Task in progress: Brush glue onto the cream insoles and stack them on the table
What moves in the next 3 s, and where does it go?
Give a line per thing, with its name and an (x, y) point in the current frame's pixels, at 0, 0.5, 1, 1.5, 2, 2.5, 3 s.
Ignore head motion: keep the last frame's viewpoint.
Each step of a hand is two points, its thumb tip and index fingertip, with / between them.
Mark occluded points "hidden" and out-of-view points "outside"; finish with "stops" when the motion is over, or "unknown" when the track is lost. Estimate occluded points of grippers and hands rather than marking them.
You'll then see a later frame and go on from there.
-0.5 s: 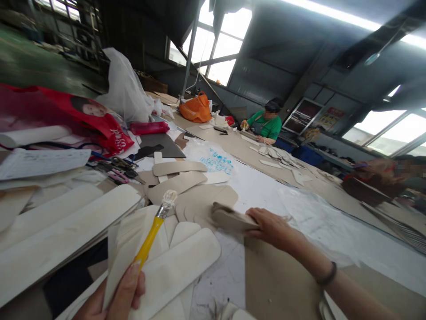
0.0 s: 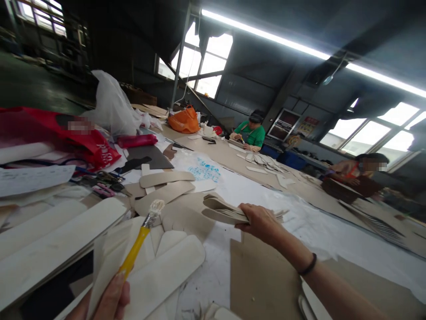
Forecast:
yellow glue brush: hidden hidden (210, 195) (225, 200) (222, 201) (223, 191) (160, 275)
bundle of cream strips: hidden hidden (200, 197) (219, 207) (217, 206) (215, 194) hidden
stack of cream insoles: (236, 213) (241, 243) (241, 247) (251, 250) (250, 251) (245, 239) hidden
right hand: (238, 230)/(239, 221) (241, 265)/(243, 241) (236, 266)/(241, 241) (261, 270)/(261, 236) (270, 272)/(268, 240) (265, 258)/(266, 246) unknown

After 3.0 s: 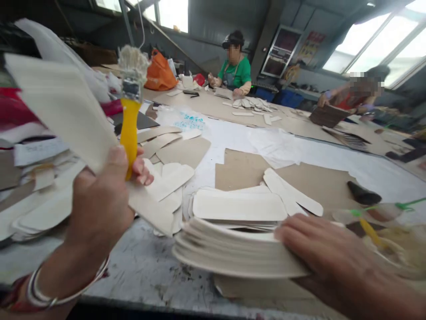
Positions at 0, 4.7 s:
bundle of cream strips: (90, 138) (172, 284)
left hand: (133, 147)/(143, 151) (197, 272)/(189, 271)

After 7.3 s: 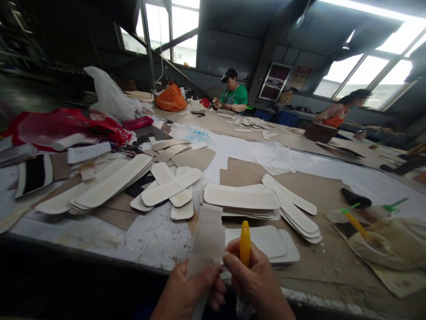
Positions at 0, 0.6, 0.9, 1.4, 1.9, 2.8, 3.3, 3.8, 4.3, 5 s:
yellow glue brush: (245, 253) (291, 270) (278, 242) (226, 231) (222, 233) (277, 239) (276, 243) (284, 239) (252, 258) (228, 261)
bundle of cream strips: (205, 253) (225, 277) (180, 249) (189, 243) (193, 236) (193, 235) (193, 235) (192, 235) (193, 239) (193, 241)
single cream strip: hidden (255, 276) (267, 263) (233, 245) (244, 254) (245, 249) (239, 251) (245, 247) stops
left hand: (223, 262)/(222, 274) (230, 285)/(232, 300) (198, 242)/(193, 253) (203, 242)/(199, 254) (207, 239)/(200, 248) (206, 245)/(197, 257) unknown
right hand: (227, 250)/(230, 256) (277, 244)/(278, 251) (262, 248)/(269, 254) (222, 242)/(234, 240) (221, 246)/(229, 245) (276, 247)/(279, 245) (274, 251)/(277, 247) (282, 243)/(284, 244) (259, 254)/(251, 243) (229, 248)/(220, 236)

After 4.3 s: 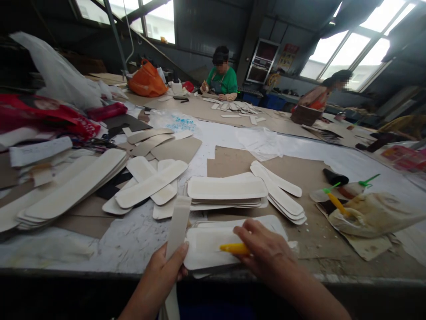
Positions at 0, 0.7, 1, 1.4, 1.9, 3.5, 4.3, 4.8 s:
yellow glue brush: (241, 250) (216, 257) (205, 263) (204, 269) (271, 256) (287, 244) (301, 252) (295, 253)
cream insole: (232, 247) (232, 247) (232, 247) (232, 247) (232, 247) (236, 253) (239, 253) (236, 257)
single cream strip: (232, 245) (232, 245) (232, 245) (232, 245) (232, 245) (238, 252) (240, 253) (238, 257)
left hand: (192, 240)/(188, 256) (190, 238)/(191, 250) (191, 237)/(194, 245) (191, 237)/(191, 252) (196, 241)/(187, 255) (193, 250)/(184, 269) (190, 244)/(185, 266) (196, 250)/(185, 263)
right hand: (247, 244)/(239, 234) (216, 243)/(206, 232) (207, 245)/(199, 238) (204, 250)/(196, 242) (264, 246)/(261, 236) (276, 243)/(277, 249) (281, 246)/(276, 250) (278, 246)/(271, 248)

